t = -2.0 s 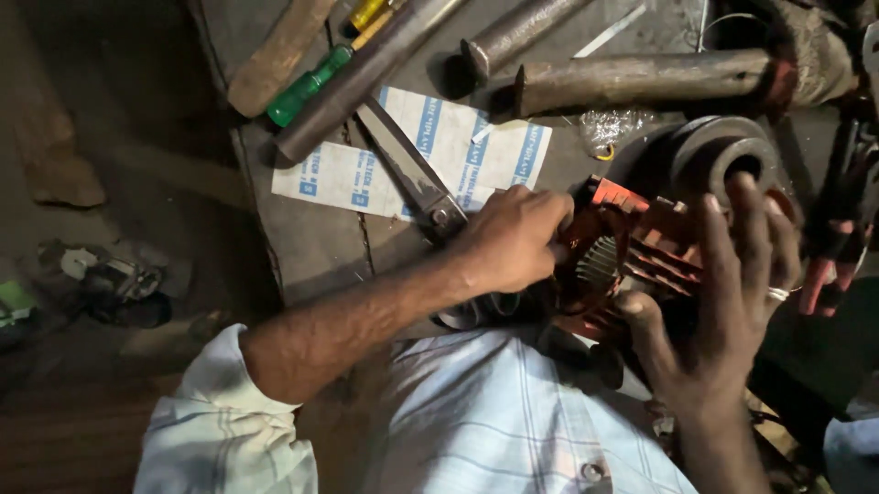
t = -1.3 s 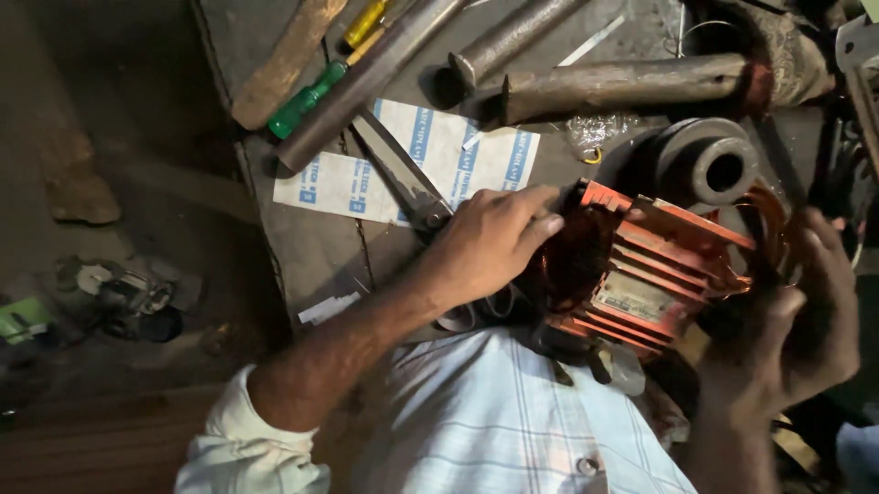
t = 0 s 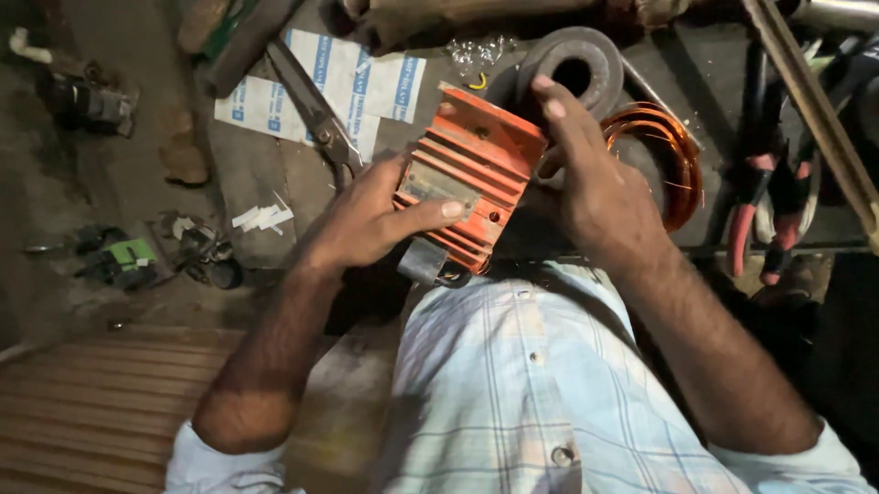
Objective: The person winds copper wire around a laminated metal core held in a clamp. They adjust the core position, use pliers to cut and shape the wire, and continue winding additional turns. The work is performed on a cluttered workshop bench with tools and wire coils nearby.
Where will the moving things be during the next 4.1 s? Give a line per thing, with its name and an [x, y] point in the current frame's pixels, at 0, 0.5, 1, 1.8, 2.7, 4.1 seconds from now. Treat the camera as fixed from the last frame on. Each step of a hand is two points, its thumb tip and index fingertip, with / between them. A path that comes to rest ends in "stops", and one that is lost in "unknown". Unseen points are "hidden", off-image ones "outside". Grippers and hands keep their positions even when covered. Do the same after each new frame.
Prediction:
orange finned motor stator housing: [467, 181] [477, 181] [521, 197] [542, 257] [516, 262] [483, 237]
left hand: [454, 211]/[460, 180] [461, 207]/[469, 166] [407, 178]/[424, 91] [433, 209]/[470, 130] [454, 145]/[475, 125] [460, 169]/[479, 167]
right hand: [532, 186]/[560, 104] [548, 182]/[556, 92] [575, 212]/[589, 157] [668, 258]/[647, 258] [679, 267]/[645, 264] [557, 236]/[564, 202]

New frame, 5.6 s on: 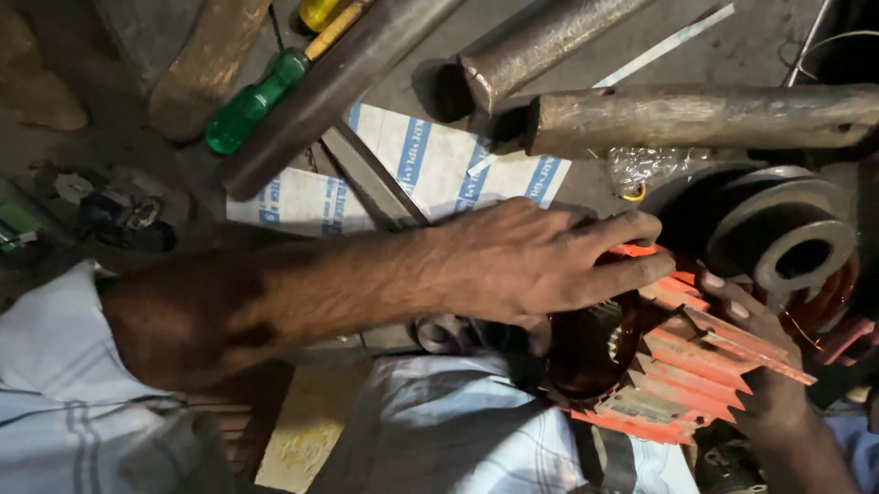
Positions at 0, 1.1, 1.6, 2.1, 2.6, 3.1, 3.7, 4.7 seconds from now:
orange finned motor stator housing: [662, 351] [656, 350] [656, 354] [660, 335] [678, 361] [703, 477] [680, 490] outside
left hand: [543, 340]/[665, 259] [537, 336]/[555, 329] [535, 332]/[514, 345] [540, 333]/[540, 289] [566, 318]/[573, 310] outside/[567, 480] [652, 454]/outside [648, 492]/outside
right hand: [741, 314]/[710, 299] [768, 345]/[733, 317] [763, 358]/[731, 323] [684, 432]/[793, 387] [719, 482]/outside outside [670, 428]/[688, 444] [702, 424]/[728, 404]

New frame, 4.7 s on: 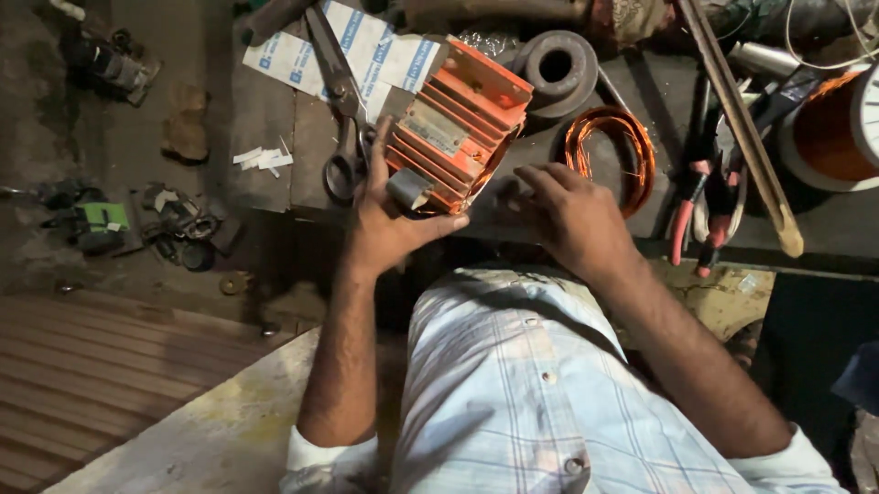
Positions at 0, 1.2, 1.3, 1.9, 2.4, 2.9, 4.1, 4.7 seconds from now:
orange finned motor stator housing: [453, 130] [457, 113] [456, 114] [450, 105] [463, 109] [485, 115] [453, 115] [444, 126]
left hand: [461, 222]/[383, 112] [468, 167]/[407, 128] [468, 172]/[421, 140] [468, 168]/[374, 118] [478, 176]/[394, 114] [489, 170]/[415, 75] [483, 229]/[355, 140] [478, 213]/[356, 152]
right hand: [519, 212]/[521, 173] [517, 136]/[534, 8] [496, 127]/outside [500, 145]/[524, 48] [619, 219]/[632, 168] [635, 228]/[644, 180] [539, 152]/[545, 127] [506, 246]/[492, 217]

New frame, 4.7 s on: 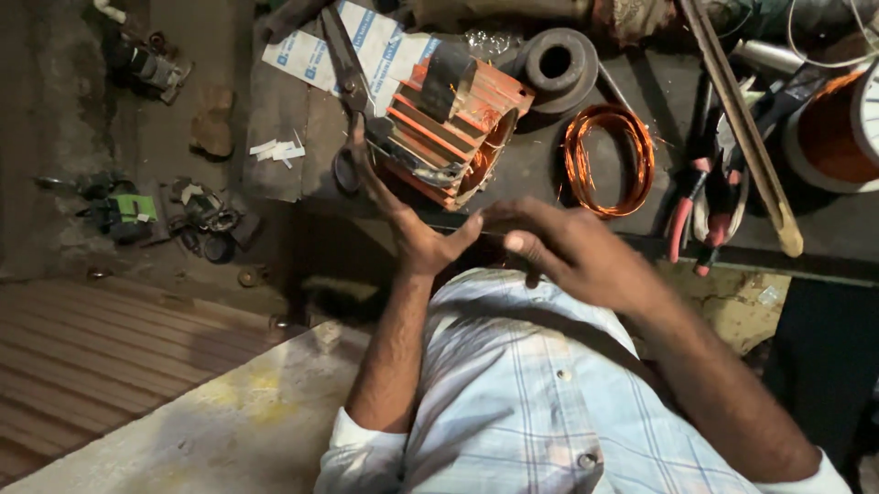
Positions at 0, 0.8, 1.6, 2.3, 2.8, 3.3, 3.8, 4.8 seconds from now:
orange finned motor stator housing: [448, 130] [468, 123] [468, 118] [471, 121] [471, 123] [453, 128] stops
left hand: [480, 215]/[361, 154] [494, 169]/[396, 118] [496, 135]/[437, 37] [489, 174]/[443, 47] [496, 160]/[441, 25] [419, 138]/[404, 118] [512, 272]/[512, 254] [557, 202]/[549, 185]
right hand: [504, 248]/[492, 219] [537, 288]/[522, 253] [569, 301]/[563, 218] [583, 276]/[580, 205] [584, 268]/[587, 205] [694, 200]/[698, 180] [737, 201]/[748, 201] [702, 200]/[707, 185]

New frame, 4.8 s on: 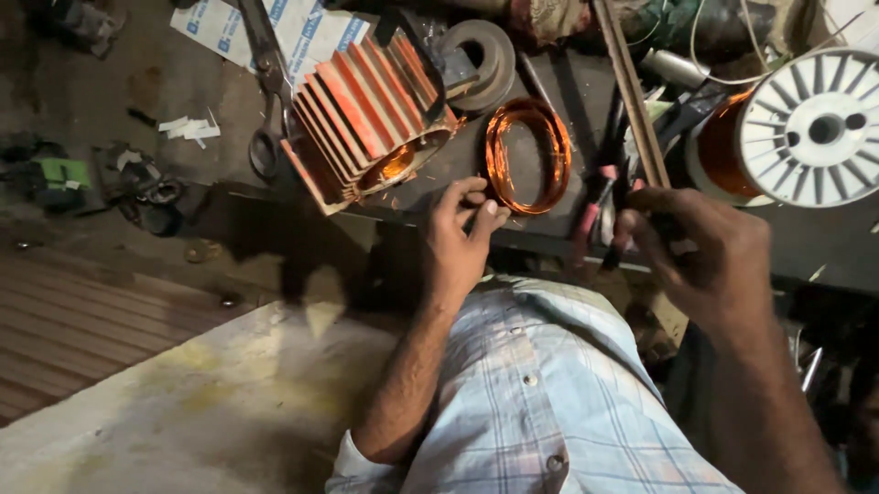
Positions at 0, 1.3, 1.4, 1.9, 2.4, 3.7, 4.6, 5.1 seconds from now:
red and black handled pliers: [613, 203] [594, 227] [583, 243] [620, 248] [568, 248] [477, 280] [515, 251] [592, 277]
left hand: [493, 202]/[487, 183] [566, 322]/[563, 313] [559, 335]/[547, 309] [434, 254]/[406, 228] [442, 254]/[444, 249] [418, 296]/[422, 294] [342, 273]/[352, 281] [218, 287]/[215, 282]
right hand: [627, 214]/[633, 198] [607, 308]/[627, 262] [592, 304]/[590, 263] [537, 307]/[537, 271] [544, 292]/[545, 277] [488, 306]/[472, 259] [530, 280]/[535, 266] [590, 315]/[604, 300]

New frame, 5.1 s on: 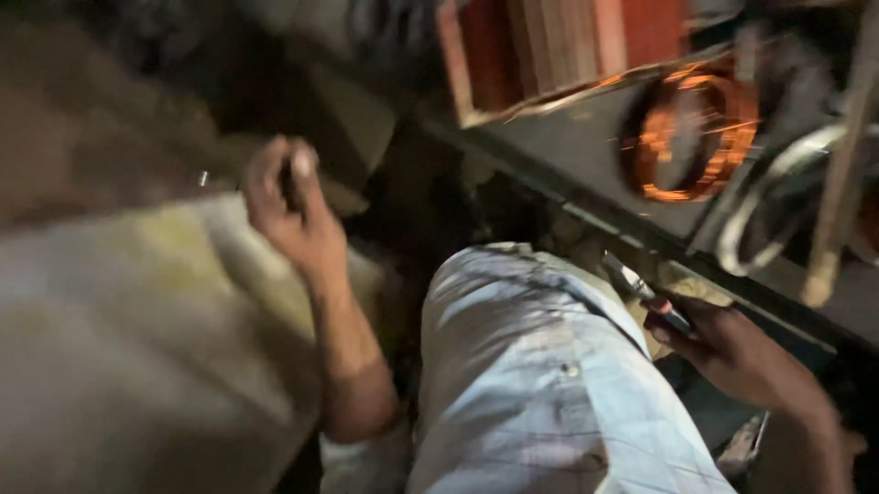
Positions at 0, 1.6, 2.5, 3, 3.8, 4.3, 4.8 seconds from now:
copper wire coil: [694, 134] [694, 134] [721, 180] [774, 176] [799, 174] [785, 167] [689, 215]
left hand: [300, 153]/[291, 145] [707, 223]/[699, 210] [719, 194]/[758, 183] [856, 152]/[820, 136] outside/[871, 122] outside/[853, 121] [751, 176]/[730, 189]
right hand: [658, 333]/[669, 323] outside [705, 309]/[739, 279] [717, 315]/[753, 286] [678, 279]/[676, 235] [707, 389]/[690, 360] [678, 283]/[713, 231]

